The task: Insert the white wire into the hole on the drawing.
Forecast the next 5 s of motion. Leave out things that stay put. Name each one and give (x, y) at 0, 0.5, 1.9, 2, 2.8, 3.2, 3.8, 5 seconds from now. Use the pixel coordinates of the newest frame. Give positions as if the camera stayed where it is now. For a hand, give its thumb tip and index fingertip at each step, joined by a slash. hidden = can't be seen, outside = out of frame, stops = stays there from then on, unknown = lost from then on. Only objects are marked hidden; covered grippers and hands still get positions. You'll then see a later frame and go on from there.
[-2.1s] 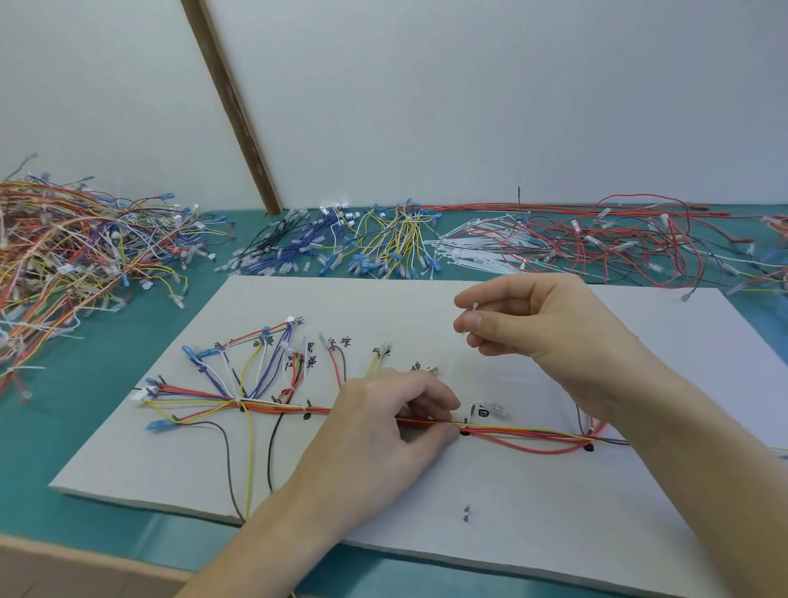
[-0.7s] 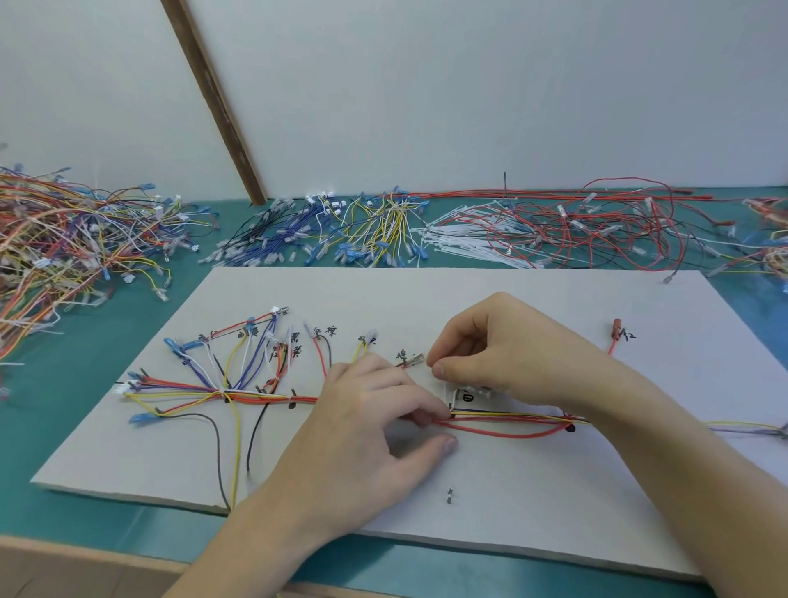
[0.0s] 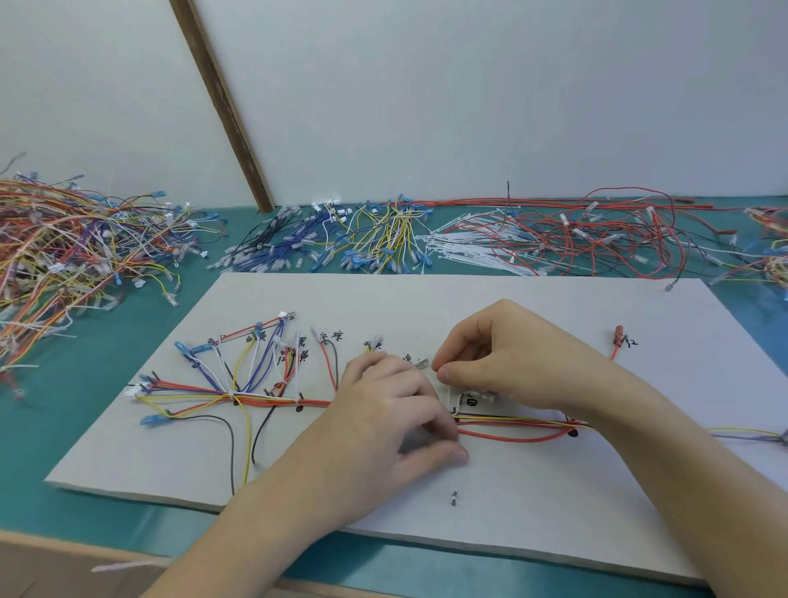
left hand: (471, 450)/(456, 439) (455, 410)/(450, 403) (456, 397)/(439, 388) (451, 407)/(449, 386) (450, 422)/(456, 385) (450, 420)/(458, 383) (447, 415)/(455, 394) (447, 413)/(457, 368)
right hand: (442, 370)/(438, 373) (442, 370)/(438, 372) (443, 374)/(440, 382) (443, 377)/(440, 384) (448, 375)/(439, 376) (455, 386)/(439, 375) stops

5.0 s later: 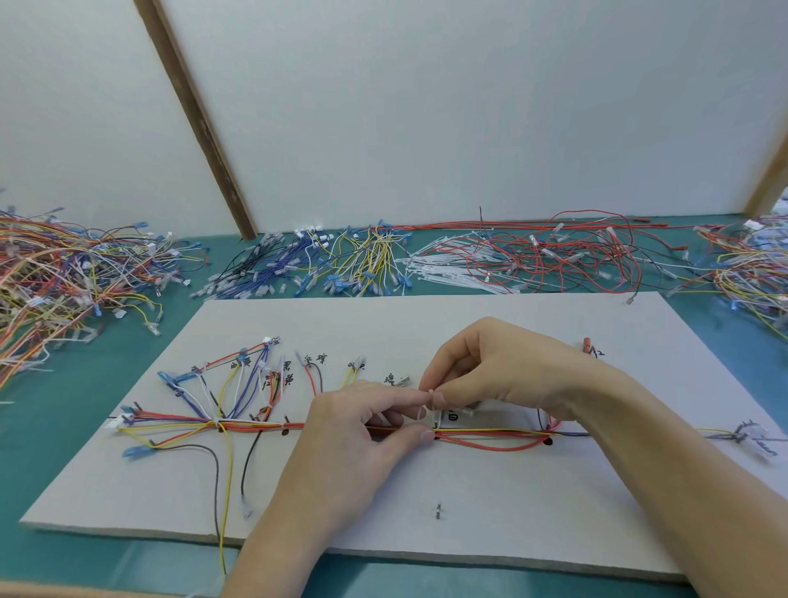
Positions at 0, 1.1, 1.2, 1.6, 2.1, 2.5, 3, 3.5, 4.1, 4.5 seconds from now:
left hand: (429, 429)/(436, 385) (429, 430)/(430, 393) (429, 430)/(432, 394) (429, 428)/(432, 395) (428, 430)/(432, 401) (428, 425)/(434, 394) (426, 425)/(427, 392) (424, 423)/(428, 399) (425, 421)/(422, 393) (413, 418)/(426, 412)

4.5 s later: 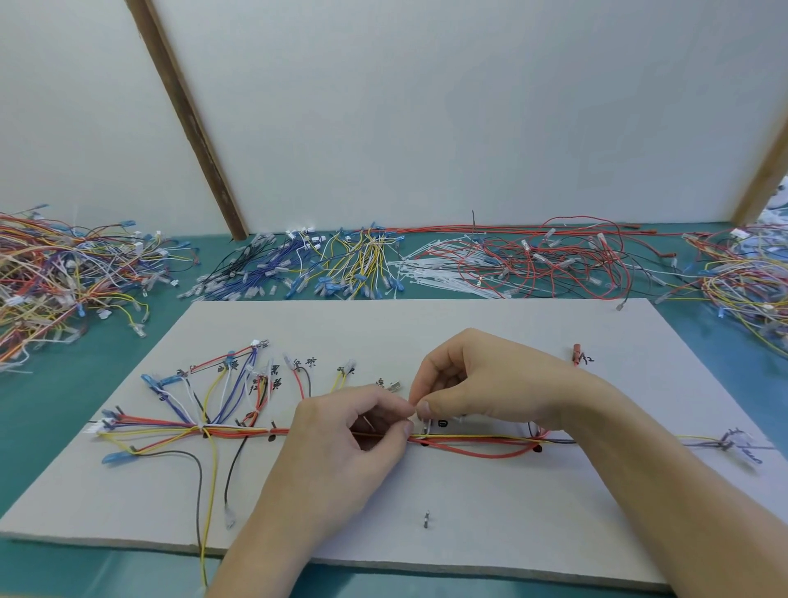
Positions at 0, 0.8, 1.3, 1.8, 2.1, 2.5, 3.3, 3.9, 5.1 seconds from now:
left hand: (402, 425)/(415, 418) (403, 425)/(418, 410) (400, 424)/(418, 403) (403, 417)/(418, 399) (405, 419)/(417, 403) (418, 420)/(421, 409) (420, 426)/(420, 414) (422, 412)/(413, 388) (418, 404)/(416, 386)
right hand: (424, 410)/(416, 408) (422, 403)/(413, 403) (422, 406)/(414, 404) (421, 410)/(415, 408) (421, 414)/(415, 411) (424, 413)/(412, 406) (416, 395)/(402, 392) (424, 394)/(405, 377) (422, 390)/(409, 375)

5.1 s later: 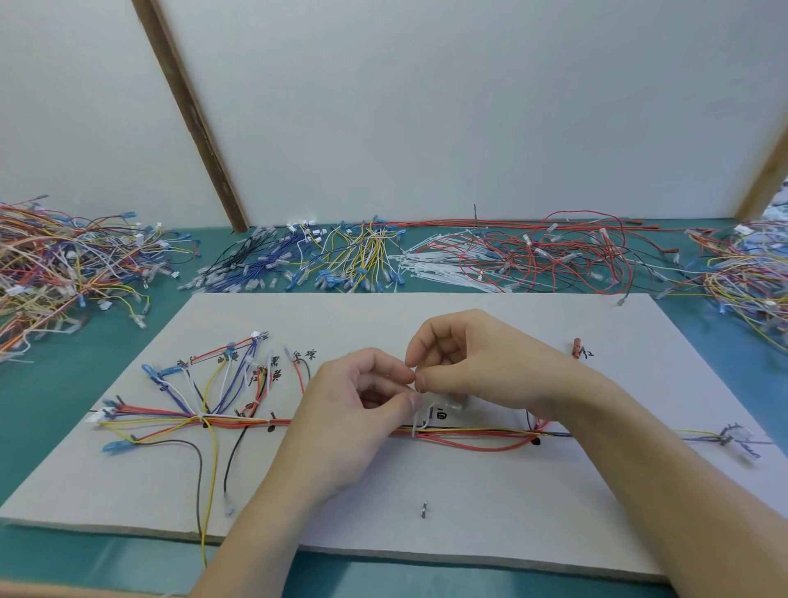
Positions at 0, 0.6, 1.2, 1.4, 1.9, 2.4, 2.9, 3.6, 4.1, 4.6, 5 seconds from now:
white cable tie: (419, 404) (420, 406) (419, 397) (415, 396) (417, 395) (418, 394) (419, 393) (422, 393) (419, 393) (421, 383) (420, 383)
left hand: (417, 396)/(415, 378) (423, 409)/(408, 400) (417, 424)/(412, 410) (412, 436)/(411, 418) (416, 430)/(413, 421) (424, 428)/(418, 402) (420, 428)/(396, 413) (419, 431)/(381, 414) (419, 425)/(391, 417) (414, 421)/(399, 418) (415, 422)/(397, 421)
right hand: (421, 382)/(409, 367) (421, 367)/(423, 382) (413, 353)/(420, 368) (410, 354)/(416, 370) (408, 354)/(419, 369) (409, 352)/(418, 367) (414, 346)/(416, 359) (425, 344)/(421, 357) (411, 341)/(410, 353) (463, 285)/(465, 282) (471, 272)/(467, 278)

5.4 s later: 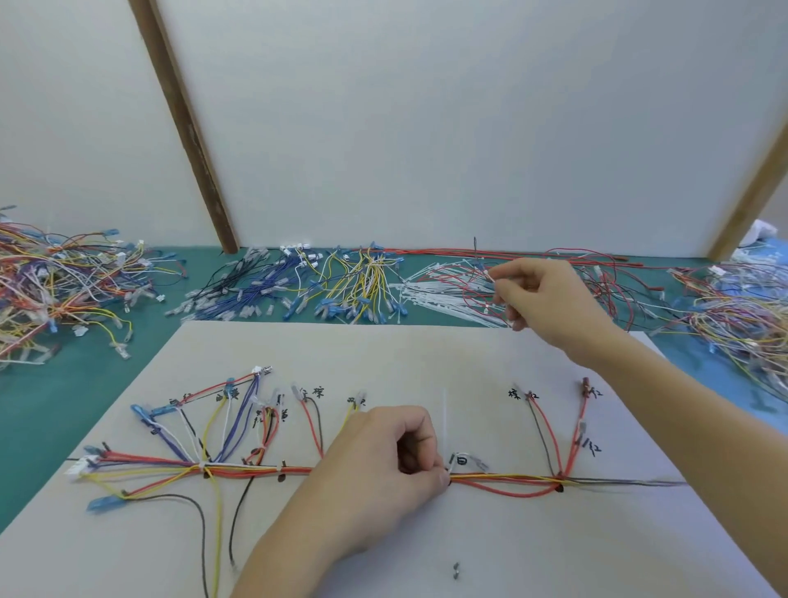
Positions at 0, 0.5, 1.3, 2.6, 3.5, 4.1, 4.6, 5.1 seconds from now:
white cable tie: (445, 429) hidden hidden (499, 437) stops
white cable tie: (502, 300) (538, 385) (561, 372) (549, 402) (547, 438) (553, 459) (553, 460) (558, 436)
left hand: (443, 473)/(430, 470) (482, 454)/(481, 438) (556, 391)/(558, 392) (550, 479)/(565, 459) (543, 479)/(559, 481) (574, 511)/(563, 491) (597, 521)/(571, 501) (603, 487)/(562, 477)
right hand: (501, 284)/(489, 279) (522, 351)/(514, 367) (569, 340)/(541, 351) (542, 376)/(548, 379) (534, 411)/(542, 416) (537, 440)/(549, 439) (540, 443)/(544, 441) (552, 442)/(539, 436)

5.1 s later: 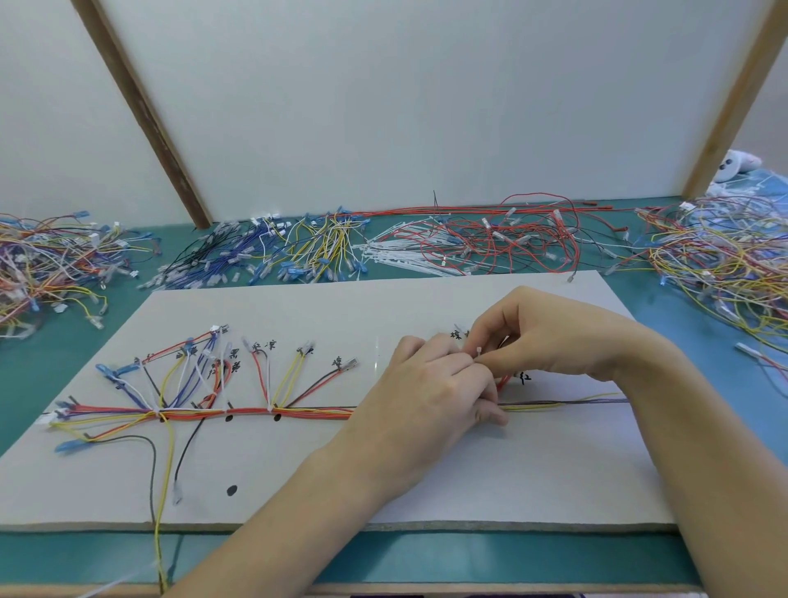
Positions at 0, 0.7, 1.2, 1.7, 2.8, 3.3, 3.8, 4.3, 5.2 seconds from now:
white cable tie: (479, 364) (479, 388) (479, 379) (478, 387) stops
left hand: (510, 404)/(485, 402) (487, 382)/(452, 365) (489, 395)/(470, 379) (470, 396)/(484, 384) (469, 389)/(481, 365) (468, 384)/(485, 363) (469, 384)/(486, 360) (472, 387)/(486, 360) (471, 391)/(491, 369)
right hand: (475, 370)/(464, 366) (478, 367)/(467, 371) (479, 365)/(470, 375) (475, 377)/(462, 370) stops

